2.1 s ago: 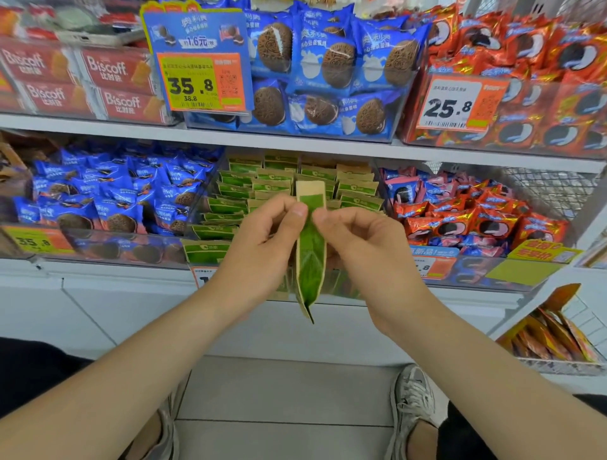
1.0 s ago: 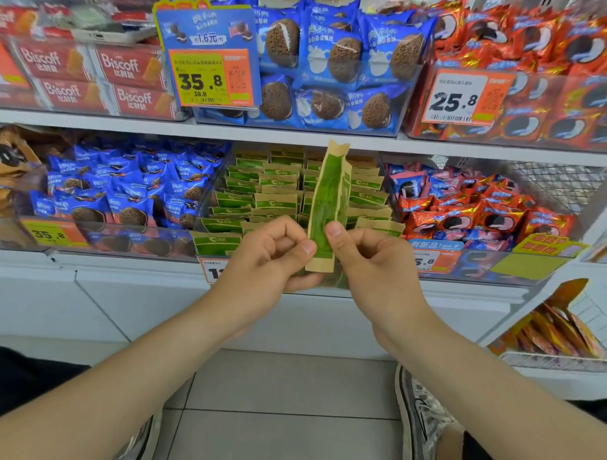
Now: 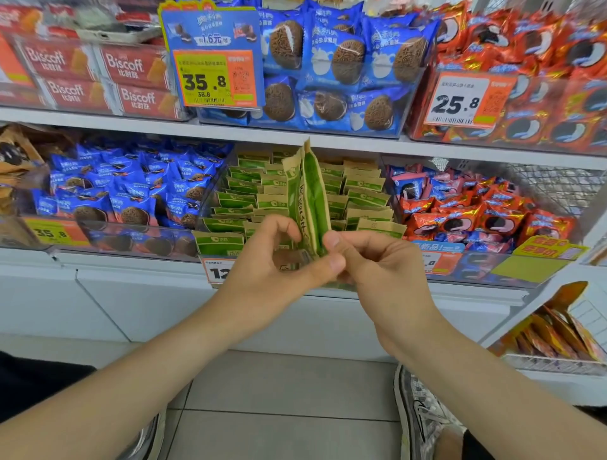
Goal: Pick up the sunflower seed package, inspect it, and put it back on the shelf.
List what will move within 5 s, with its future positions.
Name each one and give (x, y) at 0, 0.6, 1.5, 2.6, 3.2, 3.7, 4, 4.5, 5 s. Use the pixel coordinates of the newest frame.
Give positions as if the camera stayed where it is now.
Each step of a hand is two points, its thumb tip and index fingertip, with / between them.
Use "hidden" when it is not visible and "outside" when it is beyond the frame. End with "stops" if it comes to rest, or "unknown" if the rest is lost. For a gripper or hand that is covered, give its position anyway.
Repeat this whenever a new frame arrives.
green sunflower seed packet: (309, 201) (301, 262) (306, 304) (360, 210) (322, 252) (321, 259) (320, 264) stops
left hand: (335, 258)/(300, 247) (304, 223)/(295, 237) (314, 250)/(311, 272) (310, 254)/(316, 243) (307, 254)/(308, 226) (312, 253)/(311, 252) (310, 257)/(308, 259) (307, 253)/(315, 251) (310, 252)/(314, 254)
right hand: (334, 239)/(327, 241) (314, 276)/(312, 283) (313, 258)/(320, 231) (362, 222)/(370, 192) (336, 229)/(326, 218) (320, 224)/(326, 223) (320, 240)/(325, 245) (327, 236)/(325, 227) (338, 202)/(339, 198)

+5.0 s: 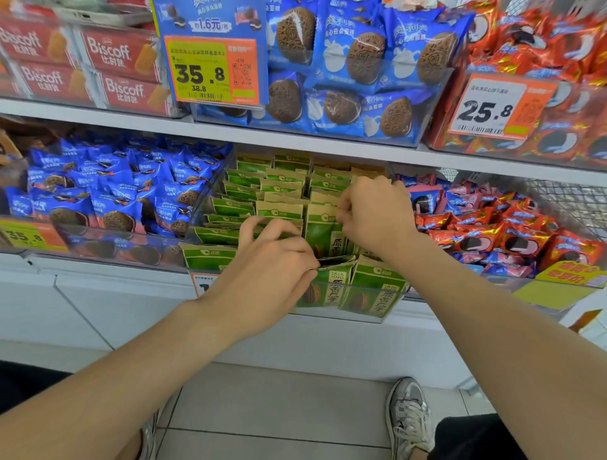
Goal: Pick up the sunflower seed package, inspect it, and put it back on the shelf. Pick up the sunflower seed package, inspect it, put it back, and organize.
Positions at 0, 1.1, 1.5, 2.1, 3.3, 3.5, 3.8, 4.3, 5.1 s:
green sunflower seed packet: hidden hidden hidden (324, 261) (308, 259) (324, 262) (322, 259) (311, 201) (324, 201)
left hand: (313, 271)/(317, 273) (285, 283)/(299, 280) (284, 285)/(305, 279) (297, 290)/(310, 280) (316, 206)/(313, 216) (322, 215)/(323, 233) (312, 215)/(319, 233) (323, 224)/(323, 252) (313, 239)/(315, 255)
right hand: (345, 213)/(346, 209) (322, 226)/(326, 227) (326, 214)/(337, 197) (325, 254)/(330, 258) (339, 219)/(317, 225) (340, 215)/(329, 229) (338, 216)/(324, 230) (338, 215)/(339, 232) (342, 212)/(334, 239)

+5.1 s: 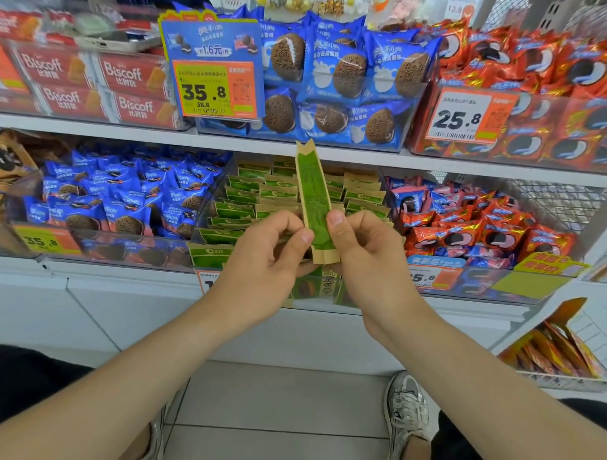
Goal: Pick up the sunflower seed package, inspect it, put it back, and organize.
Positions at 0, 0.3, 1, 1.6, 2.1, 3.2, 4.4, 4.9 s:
green sunflower seed packet: (316, 202) (320, 205) (312, 190) (292, 230) (314, 260) (345, 263) (322, 222) (315, 245)
left hand: (307, 235)/(309, 249) (297, 232)/(301, 241) (319, 232)/(309, 218) (283, 201)/(282, 210) (310, 221)/(304, 246) (314, 271)/(328, 278) (300, 261)/(302, 261) (303, 252)/(294, 231)
right hand: (331, 210)/(325, 235) (332, 213)/(325, 206) (326, 223)/(323, 221) (315, 247)/(312, 252) (322, 218)/(324, 244) (355, 282)/(347, 248) (333, 222)/(339, 207) (332, 231)/(311, 238)

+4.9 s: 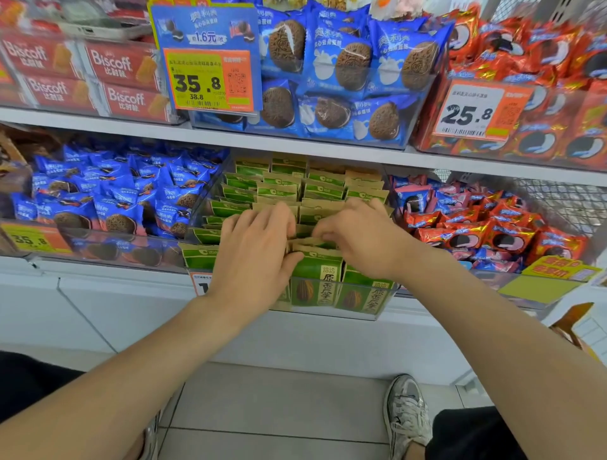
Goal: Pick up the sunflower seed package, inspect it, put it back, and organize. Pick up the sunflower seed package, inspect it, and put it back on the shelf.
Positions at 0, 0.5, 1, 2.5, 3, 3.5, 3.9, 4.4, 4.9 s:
green sunflower seed packet: (315, 247) (325, 258) stops
green sunflower seed packet: hidden (317, 237) (322, 204) (318, 245) (297, 200) (321, 201) (325, 199) (299, 191) (326, 190)
left hand: (302, 254)/(292, 232) (296, 269)/(307, 264) (311, 276)/(313, 262) (313, 205)/(322, 221) (288, 184)/(298, 207) (310, 234)/(316, 247) (296, 226)/(294, 235) (284, 207)/(294, 200) (319, 238)/(315, 208)
right hand: (332, 232)/(310, 240) (321, 234)/(321, 225) (338, 172)/(338, 169) (339, 201)/(322, 218) (306, 225)/(320, 229) (337, 207)/(327, 235) (336, 206)/(326, 211) (336, 213)/(316, 218) (342, 218)/(330, 218)

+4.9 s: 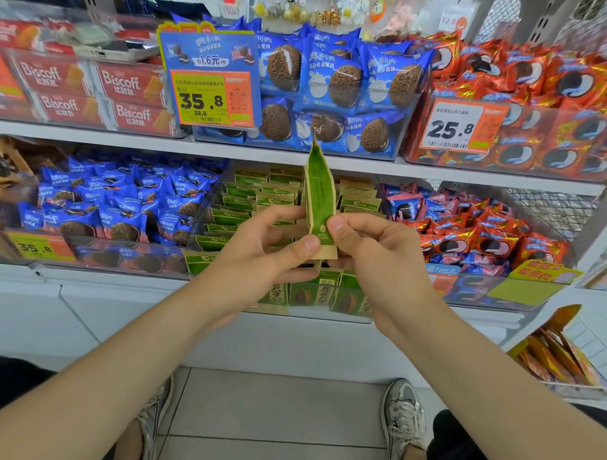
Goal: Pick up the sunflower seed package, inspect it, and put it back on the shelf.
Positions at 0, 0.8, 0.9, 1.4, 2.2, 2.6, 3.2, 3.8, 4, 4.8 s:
green sunflower seed packet: (321, 199) (305, 275) (306, 275) (320, 290) (353, 175) (327, 218) (319, 251) (322, 257) hidden hidden
green sunflower seed packet: hidden hidden hidden hidden (317, 244) (317, 244) (317, 244) (314, 235) (314, 229) (308, 238)
left hand: (314, 244)/(311, 216) (305, 219)/(306, 242) (304, 219)/(309, 241) (324, 253)/(319, 272) (307, 201)/(301, 222) (320, 268)/(315, 255) (311, 247)/(305, 252) (299, 266)/(303, 260) (299, 267)/(306, 259) (283, 189)/(285, 182)
right hand: (336, 225)/(325, 225) (327, 208)/(322, 244) (329, 210)/(319, 242) (324, 262)/(352, 259) (360, 183)/(375, 174) (333, 222)/(346, 198) (324, 229)/(304, 240) (318, 241)/(316, 237) (326, 225)/(326, 231) (334, 183)/(329, 185)

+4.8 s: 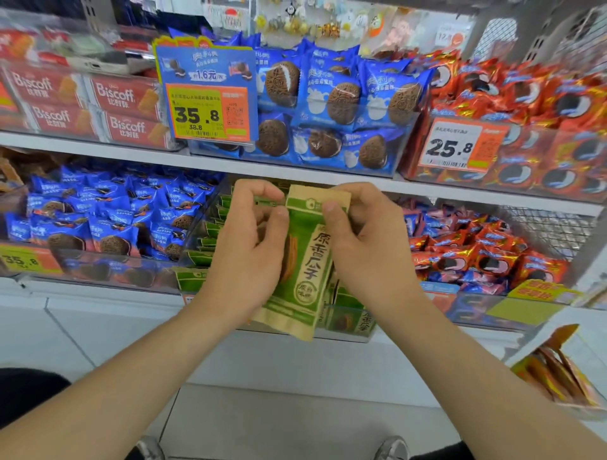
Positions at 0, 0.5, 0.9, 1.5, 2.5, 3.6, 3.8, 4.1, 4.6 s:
green sunflower seed packet: (303, 261) (299, 258) (321, 267) (283, 225) (313, 215) (315, 225) (298, 264) (309, 294) (306, 295)
left hand: (278, 207)/(281, 200) (282, 211)/(289, 216) (313, 221)/(319, 237) (266, 203)/(277, 215) (290, 243)/(293, 243) (311, 240)/(305, 236) (287, 206)/(292, 224) (304, 229)/(305, 256) (307, 238)/(306, 262)
right hand: (331, 202)/(326, 203) (328, 217)/(304, 224) (331, 208)/(325, 239) (286, 249)/(298, 237) (325, 227)/(327, 219) (325, 243)/(317, 249) (309, 281)/(305, 286) (314, 242)/(325, 268) (303, 259)/(314, 243)

